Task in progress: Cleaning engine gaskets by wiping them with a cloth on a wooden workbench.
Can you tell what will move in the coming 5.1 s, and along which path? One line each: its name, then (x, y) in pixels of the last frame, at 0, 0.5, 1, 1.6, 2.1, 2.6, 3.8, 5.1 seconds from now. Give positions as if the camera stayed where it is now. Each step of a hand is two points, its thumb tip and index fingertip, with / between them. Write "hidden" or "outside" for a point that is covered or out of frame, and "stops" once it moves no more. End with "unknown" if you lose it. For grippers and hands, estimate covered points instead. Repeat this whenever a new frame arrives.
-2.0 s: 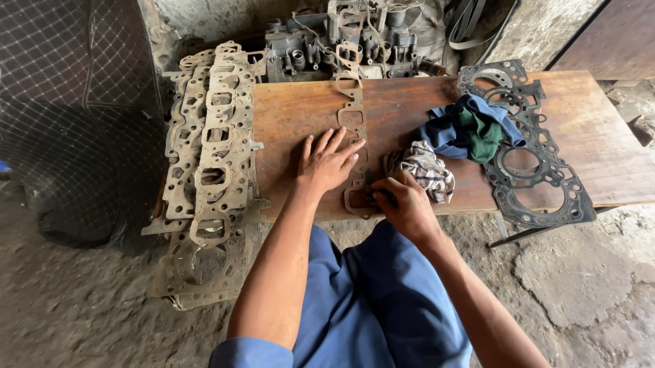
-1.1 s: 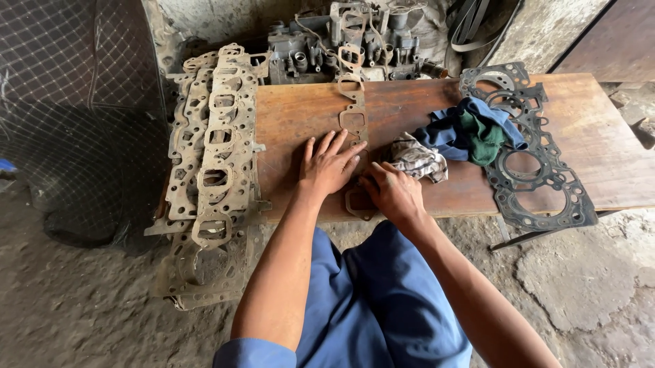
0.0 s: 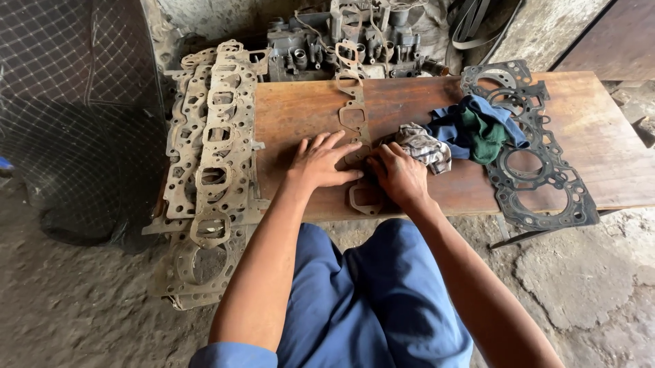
white checked rag: (425, 147) (409, 154) stops
left hand: (359, 174)/(359, 147) (352, 171)/(360, 145) (354, 166)/(357, 144) (354, 163)/(361, 133) (356, 166)/(361, 133) (353, 165)/(361, 138) stops
right hand: (369, 161)/(374, 157) (371, 180)/(369, 172) (366, 180)/(363, 173) (347, 188)/(344, 182) (371, 187)/(368, 183) (348, 184)/(344, 180) (369, 189)/(365, 185) (375, 192)/(374, 189)

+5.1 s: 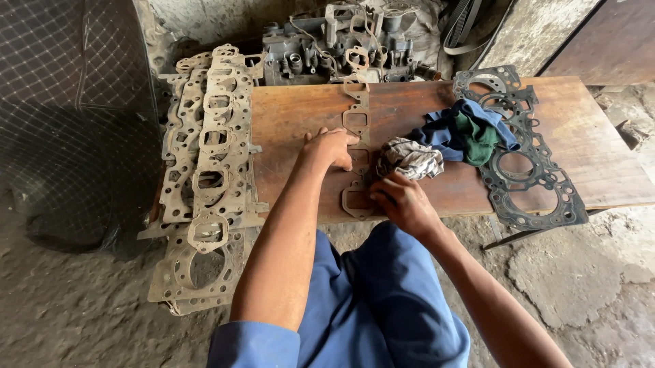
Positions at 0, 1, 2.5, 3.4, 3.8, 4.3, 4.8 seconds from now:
left hand: (349, 170)/(356, 143) (367, 184)/(357, 140) (359, 178)/(356, 138) (362, 182)/(358, 140) (360, 180)/(356, 141) (360, 175)/(356, 141) (356, 173)/(356, 140)
right hand: (372, 194)/(371, 191) (371, 209)/(369, 204) (337, 202)/(338, 196) (339, 199)/(342, 196) (350, 189)/(352, 189) (361, 190)/(366, 191) (336, 199)/(337, 196)

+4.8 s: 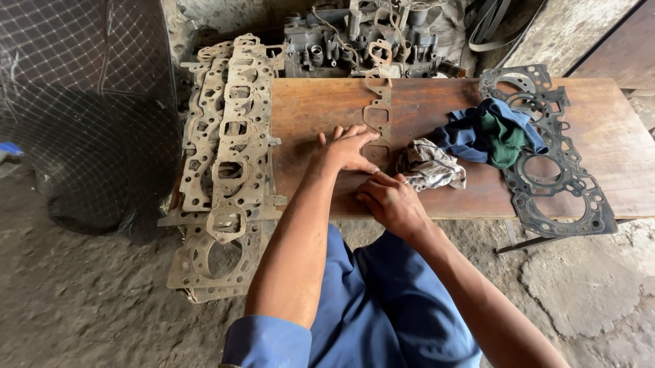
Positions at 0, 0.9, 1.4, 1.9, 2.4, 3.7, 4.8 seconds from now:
white checked rag: (432, 166) (432, 166) (445, 169) (476, 183) (478, 186) (481, 190) (481, 190)
left hand: (377, 171)/(378, 137) (378, 172)/(378, 138) (379, 173)/(380, 139) (379, 174)/(379, 139) (399, 201)/(380, 138) (395, 199)/(381, 138) (394, 198)/(382, 139)
right hand: (356, 196)/(357, 193) (398, 219)/(394, 214) (480, 190)/(484, 183) (417, 174)/(417, 164) (404, 179)/(403, 173) (398, 175)/(403, 170) (395, 166)/(400, 163)

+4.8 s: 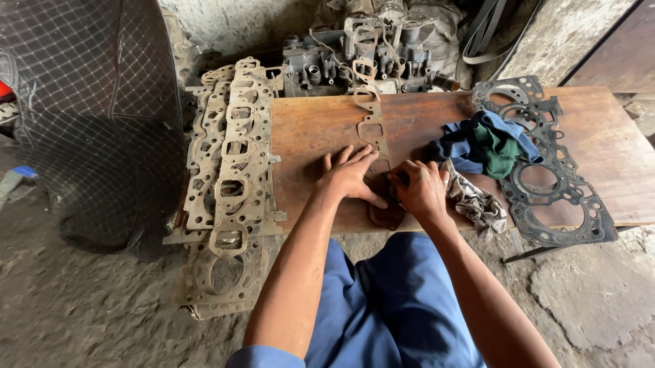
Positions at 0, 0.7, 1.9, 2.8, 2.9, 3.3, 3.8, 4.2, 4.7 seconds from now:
long narrow brown manifold gasket: (370, 131) (381, 147) (387, 149) (375, 147) stops
left hand: (391, 209)/(377, 153) (373, 229)/(379, 165) stops
right hand: (392, 178)/(396, 175) (390, 204)/(392, 199) (380, 208)/(383, 202) (388, 203)/(389, 197) (390, 203)/(390, 197) (371, 197)/(371, 192) (387, 212)/(387, 207) (363, 196)/(362, 191) (388, 208)/(389, 203)

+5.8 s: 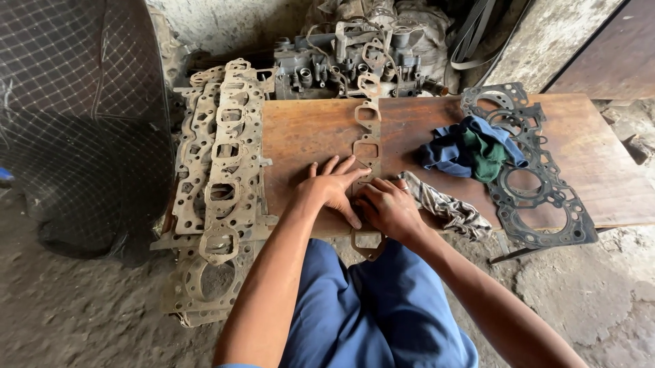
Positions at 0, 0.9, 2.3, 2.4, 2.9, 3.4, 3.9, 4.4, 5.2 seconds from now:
left hand: (362, 234)/(370, 171) (365, 232)/(358, 155) (362, 231)/(365, 174) stops
right hand: (357, 203)/(361, 197) (357, 202)/(359, 198) (381, 180)/(386, 176) (378, 176)/(383, 172) (388, 191)/(393, 185) (382, 170)/(388, 168) (385, 182)/(389, 178) (383, 171)/(387, 166) (385, 168)/(384, 162)

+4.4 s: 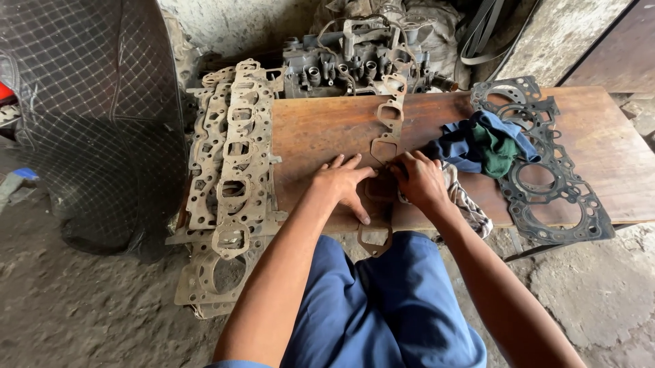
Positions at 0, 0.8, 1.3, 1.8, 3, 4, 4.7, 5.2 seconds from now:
long narrow brown manifold gasket: (385, 149) (383, 149) (383, 149) (384, 151) (385, 157) (383, 155) (383, 162) (380, 180)
white checked rag: (462, 201) (455, 199) (453, 198) (447, 206) (420, 226) (442, 206) (462, 228) (457, 251)
left hand: (370, 226)/(375, 176) (370, 226)/(373, 175) (372, 226)/(373, 175) (372, 228)/(372, 175) (369, 233)/(377, 174) (370, 230)/(367, 203) (381, 220)/(380, 180) (384, 224)/(373, 171)
right hand: (391, 167)/(396, 163) (394, 164)/(392, 158) (388, 168)/(390, 163) (390, 173)/(393, 169) (393, 199)/(390, 190) (380, 178)/(380, 174) (393, 205)/(391, 198) (389, 229)/(385, 227)

